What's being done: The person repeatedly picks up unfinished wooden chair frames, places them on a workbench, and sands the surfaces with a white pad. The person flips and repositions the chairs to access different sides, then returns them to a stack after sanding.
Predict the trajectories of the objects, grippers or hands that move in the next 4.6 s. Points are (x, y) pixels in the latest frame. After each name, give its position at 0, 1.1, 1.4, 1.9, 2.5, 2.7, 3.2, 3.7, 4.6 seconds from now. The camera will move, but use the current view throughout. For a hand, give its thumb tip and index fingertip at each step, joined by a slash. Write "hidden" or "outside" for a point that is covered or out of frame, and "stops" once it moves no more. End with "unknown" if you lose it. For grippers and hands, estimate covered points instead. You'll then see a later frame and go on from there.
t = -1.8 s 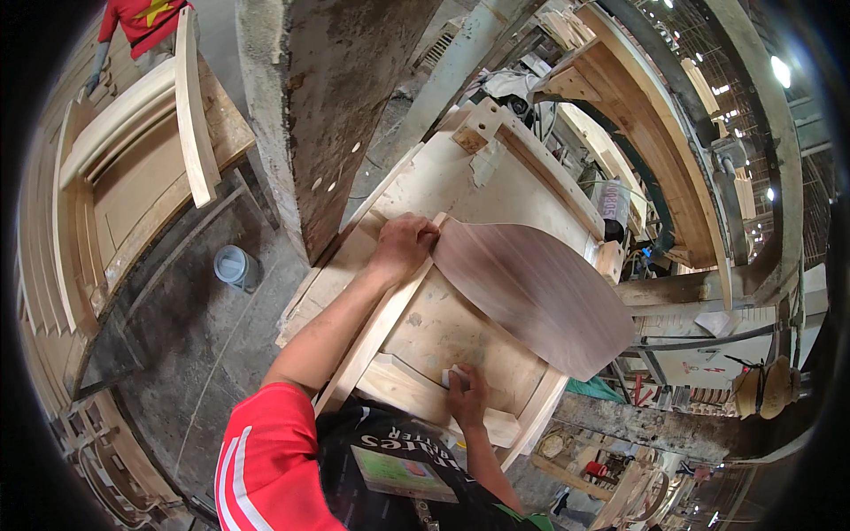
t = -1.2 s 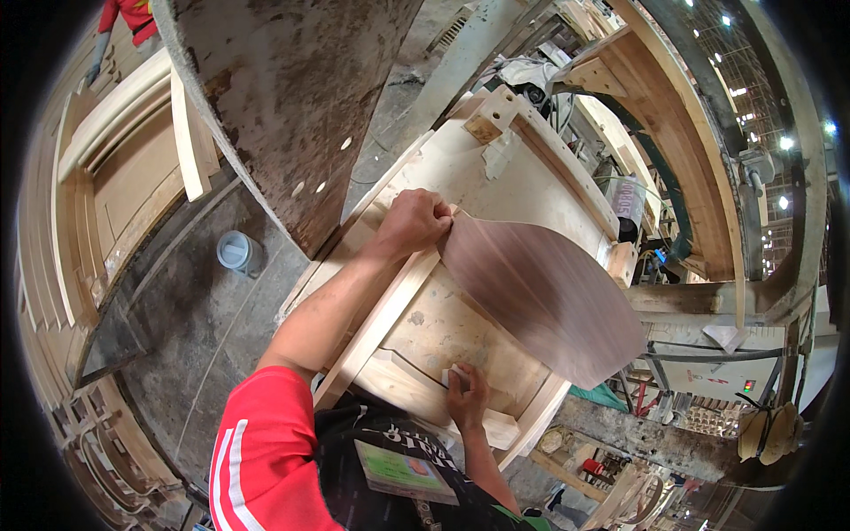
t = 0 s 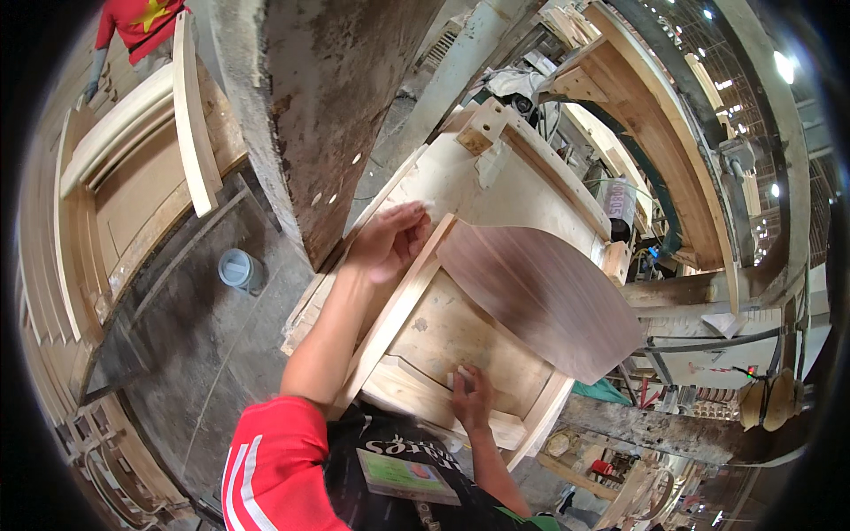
wooden chair frame with dark curved backrest: (481, 342) (507, 360) (518, 355) (531, 362) (523, 388) (494, 427) (504, 530) outside outside
left hand: (414, 207)/(423, 209) (612, 394)/(611, 392) (597, 379)/(597, 374) (465, 363)/(458, 339) (450, 401)/(445, 381) (434, 419)/(429, 399) (413, 507)/(410, 489) outside (598, 485)/(595, 477)
right hand: (457, 375)/(464, 367) (472, 510)/(485, 506) (458, 522)/(463, 522) (454, 470)/(462, 461) (455, 507)/(468, 500) (441, 524)/(452, 518) outside outside outside

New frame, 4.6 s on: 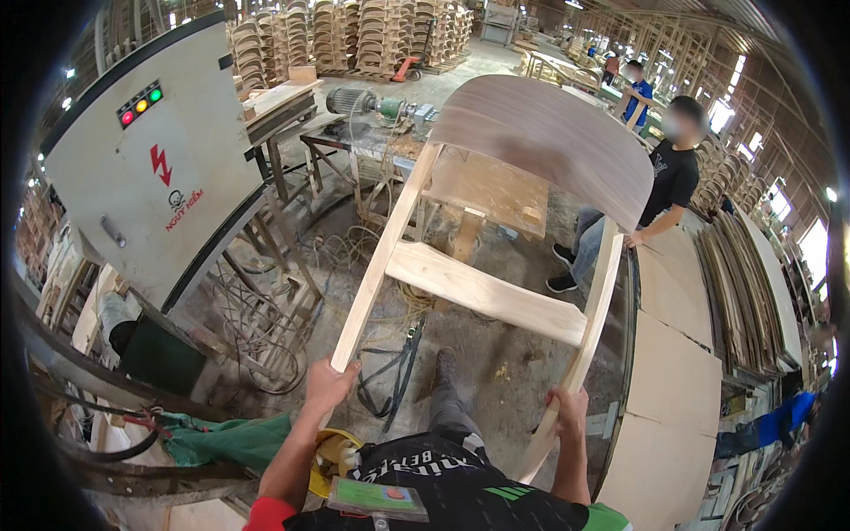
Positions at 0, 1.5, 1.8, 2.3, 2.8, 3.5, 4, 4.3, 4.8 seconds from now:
wooden chair frame with dark curved backrest: (505, 246) (487, 154) (483, 160) stops
left hand: (358, 365)/(347, 368) (416, 196)/(405, 187) (396, 353)/(383, 357) outside (498, 522)/(500, 519) unknown
right hand: (554, 387)/(559, 383) (498, 228)/(504, 217) (442, 314)/(433, 307) (387, 465)/(369, 464) outside outside unknown

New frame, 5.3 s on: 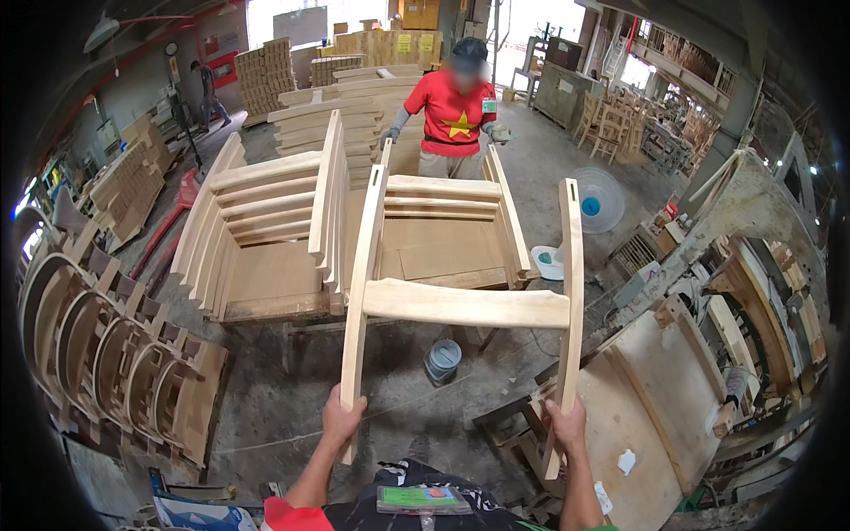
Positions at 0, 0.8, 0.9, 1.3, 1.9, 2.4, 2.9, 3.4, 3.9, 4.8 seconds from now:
pale H-shaped wooden chair frame: (465, 305) (508, 529) (530, 523) (603, 469) (609, 479) stops
left hand: (363, 401)/(348, 387) (413, 519)/(404, 515) (446, 511)/(434, 505) (550, 447)/(539, 438) (643, 478)/(657, 461) outside outside unknown
right hand: (548, 403)/(555, 399) outside outside outside outside unknown

